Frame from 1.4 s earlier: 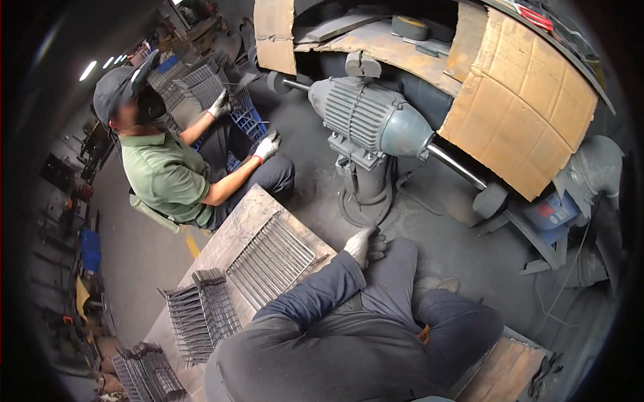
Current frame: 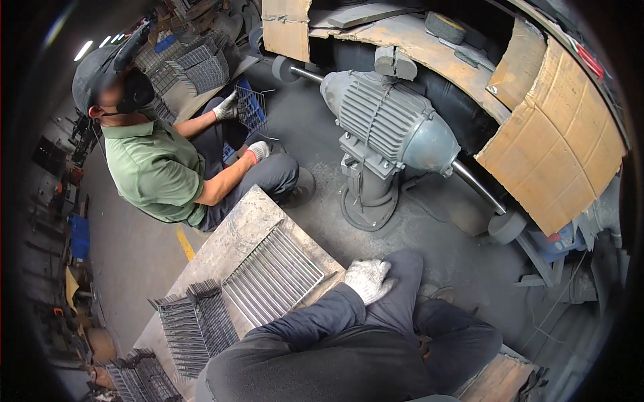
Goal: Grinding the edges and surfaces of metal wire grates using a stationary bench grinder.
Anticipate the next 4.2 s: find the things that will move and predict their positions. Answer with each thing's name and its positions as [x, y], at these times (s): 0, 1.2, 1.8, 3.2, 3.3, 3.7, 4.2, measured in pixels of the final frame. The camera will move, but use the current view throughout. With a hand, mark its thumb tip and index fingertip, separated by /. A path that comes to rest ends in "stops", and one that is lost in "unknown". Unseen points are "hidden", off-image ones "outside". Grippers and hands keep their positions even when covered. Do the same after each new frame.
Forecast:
left hand: [395, 281]/[386, 268] [394, 278]/[385, 262] [394, 277]/[381, 263] [393, 272]/[379, 268] [378, 260]/[366, 244] [379, 266]/[365, 250] [376, 256]/[361, 242]

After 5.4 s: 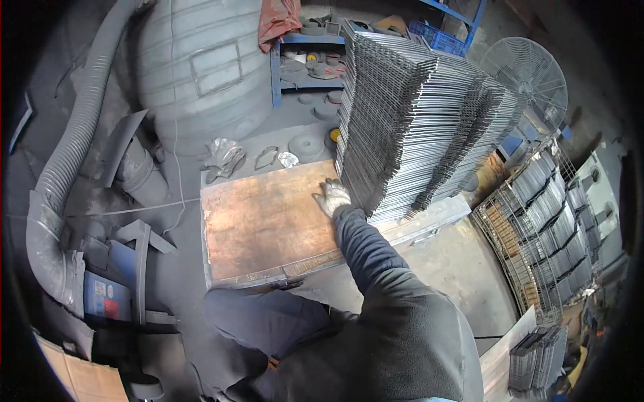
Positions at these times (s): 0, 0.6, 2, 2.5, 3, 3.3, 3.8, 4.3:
left hand: [215, 391]/[203, 397] [195, 318]/[175, 308] unknown
right hand: [315, 195]/[323, 182] [506, 88]/[517, 74] [466, 66]/[464, 63] [465, 69]/[462, 60] [464, 67]/[451, 62] [466, 69]/[452, 62] [465, 68]/[451, 62] [468, 66]/[459, 63]

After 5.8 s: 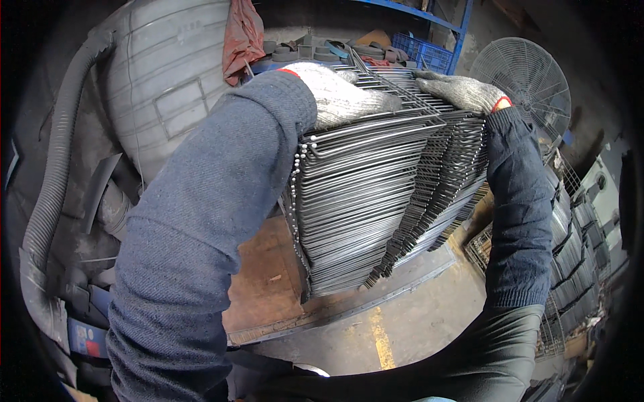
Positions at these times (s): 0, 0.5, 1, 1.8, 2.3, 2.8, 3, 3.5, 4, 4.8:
left hand: [386, 106]/[365, 90] [223, 116]/[207, 91] [135, 346]/[129, 332] outside outside outside unknown
right hand: [421, 82]/[411, 76] [426, 79]/[424, 70] [301, 311]/[297, 287] [260, 232]/[268, 218] [262, 230]/[269, 216] [262, 217]/[272, 210] [245, 234]/[257, 224] outside outside outside

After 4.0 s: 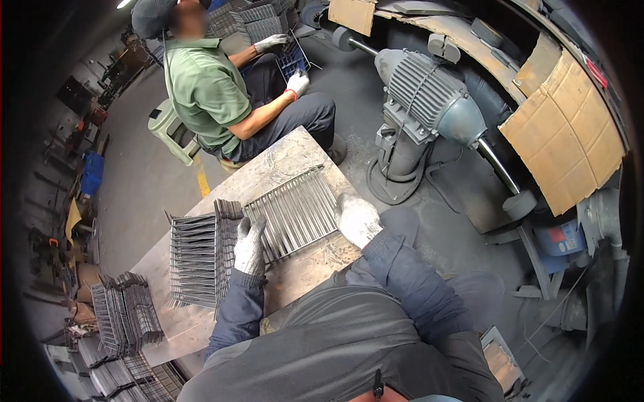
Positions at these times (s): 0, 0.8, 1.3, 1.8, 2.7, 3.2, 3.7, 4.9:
metal wire grate: [292, 213] [433, 222] [495, 260] [496, 259] [490, 247] [486, 237] [474, 223] [485, 237]
left hand: [259, 221]/[248, 219] [399, 214]/[398, 206] [485, 239]/[478, 234] [487, 236]/[482, 235] [480, 224]/[474, 223] [476, 211]/[472, 212] [464, 193]/[462, 191] [478, 209]/[474, 207]
right hand: [336, 210]/[344, 208] [467, 236]/[463, 229] [509, 278]/[507, 276] [510, 277]/[511, 276] [508, 268]/[509, 265] [505, 258]/[507, 255] [494, 240]/[489, 246] [505, 255]/[501, 255]

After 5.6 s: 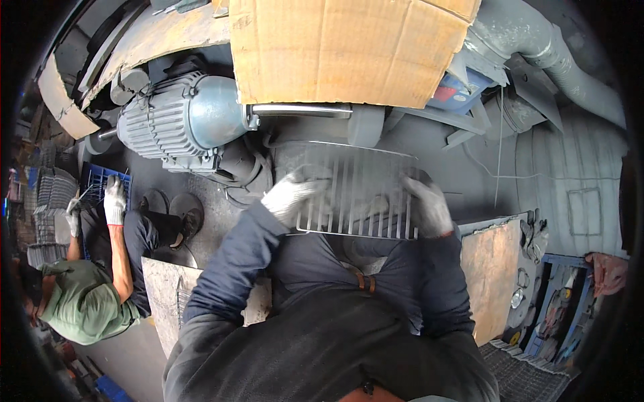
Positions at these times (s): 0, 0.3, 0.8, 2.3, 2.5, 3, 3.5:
metal wire grate: [359, 191] [373, 190] [409, 195] [325, 182] [348, 178] [384, 209] [372, 207]
left hand: [323, 185]/[328, 176] [338, 177]/[343, 174] [372, 179]/[377, 173] [295, 188]/[290, 182] [317, 181]/[310, 173] [351, 209]/[335, 171] [337, 199]/[332, 190]
right hand: [409, 181]/[403, 174] [427, 195]/[423, 174] [454, 194]/[447, 178] [363, 173]/[364, 182] [385, 173]/[384, 168] [383, 224]/[397, 203] [429, 205]/[435, 187]

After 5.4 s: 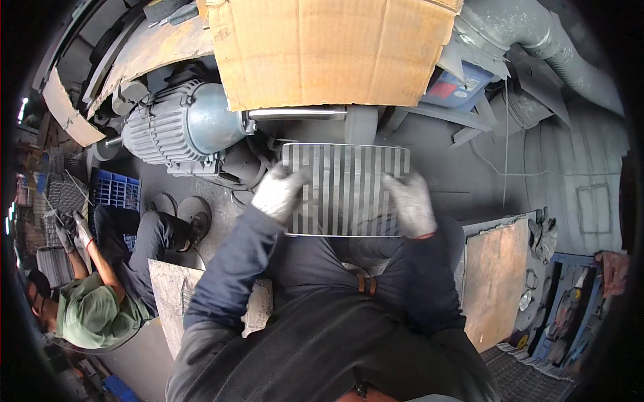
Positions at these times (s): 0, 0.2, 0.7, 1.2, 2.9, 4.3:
metal wire grate: [345, 190] [385, 193] [390, 194] [365, 191] [297, 193] [510, 261]
left hand: [308, 169]/[307, 172] [356, 175]/[352, 176] [359, 176]/[350, 173] [331, 173]/[329, 175] [252, 180]/[256, 176] [163, 279]/[150, 272]
right hand: [386, 178]/[386, 183] [423, 179]/[420, 176] [426, 181]/[424, 171] [403, 184]/[402, 176] [337, 177]/[329, 172] [493, 272]/[501, 263]

